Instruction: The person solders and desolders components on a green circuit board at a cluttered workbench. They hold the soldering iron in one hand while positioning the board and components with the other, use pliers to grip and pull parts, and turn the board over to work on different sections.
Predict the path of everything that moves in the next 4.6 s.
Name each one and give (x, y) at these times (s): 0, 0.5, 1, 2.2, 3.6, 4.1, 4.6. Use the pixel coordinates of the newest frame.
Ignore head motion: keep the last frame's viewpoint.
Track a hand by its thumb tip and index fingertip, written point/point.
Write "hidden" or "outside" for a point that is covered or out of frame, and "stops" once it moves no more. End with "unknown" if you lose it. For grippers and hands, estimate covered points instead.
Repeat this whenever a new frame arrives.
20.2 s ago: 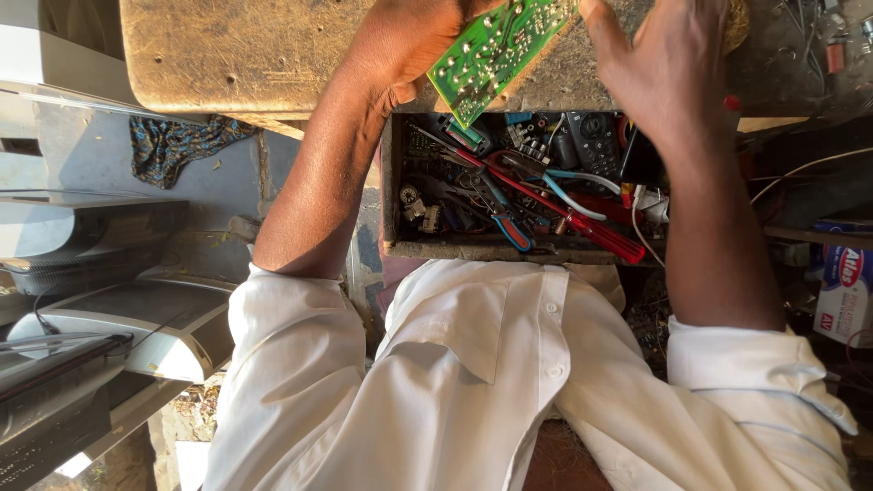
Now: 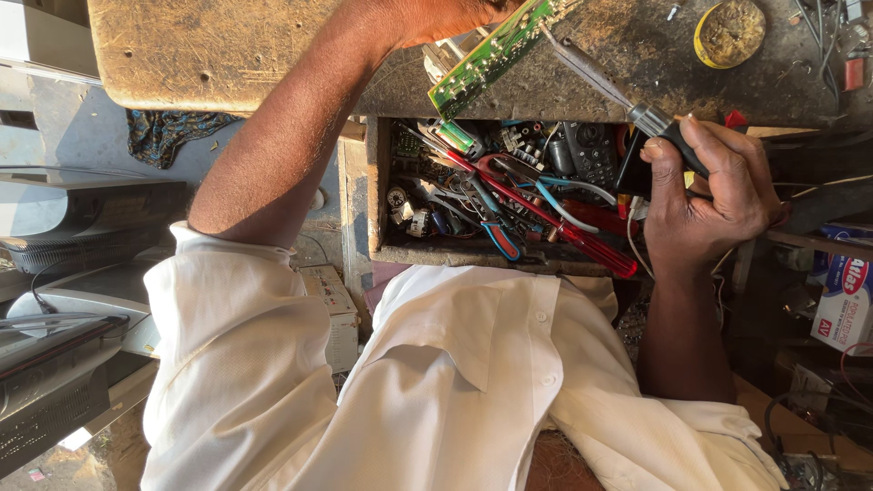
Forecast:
soldering iron with black handle: (644, 117) (642, 116) (726, 129) outside hidden hidden hidden
small metal electronic component: hidden hidden hidden (652, 98) (642, 138) (629, 137) (624, 139)
right hand: (654, 139)/(687, 120) (651, 136)/(685, 122) (752, 165)/(773, 151) outside outside (633, 134)/(648, 132) (637, 129)/(641, 129)

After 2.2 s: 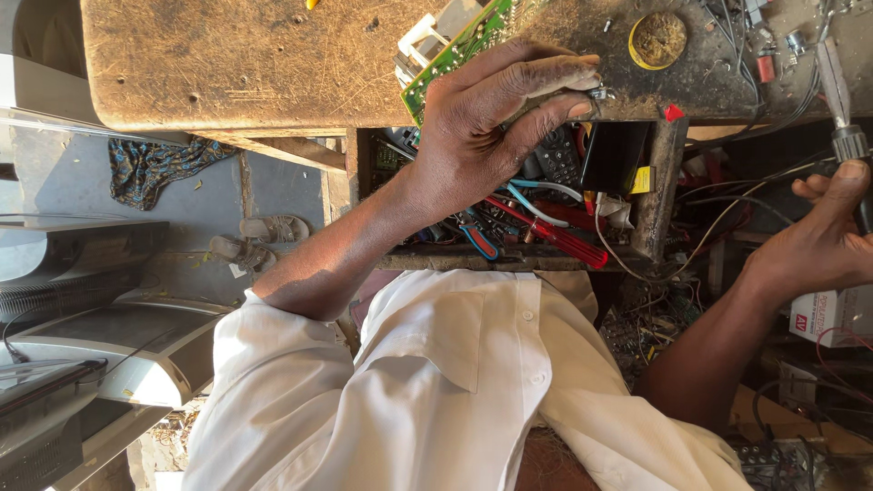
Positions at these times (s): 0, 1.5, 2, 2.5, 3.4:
small metal electronic component: (600, 93) (598, 132) (588, 135) (585, 140) hidden
left hand: (576, 116)/(586, 67) (578, 156)/(583, 111) (570, 145)/(575, 107) (569, 145)/(577, 114) (449, 99)/(438, 61)
right hand: (847, 171)/(847, 170) (825, 85)/(825, 93) (591, 132)/(604, 129) (596, 130)/(599, 130) (674, 1)/(686, 5)

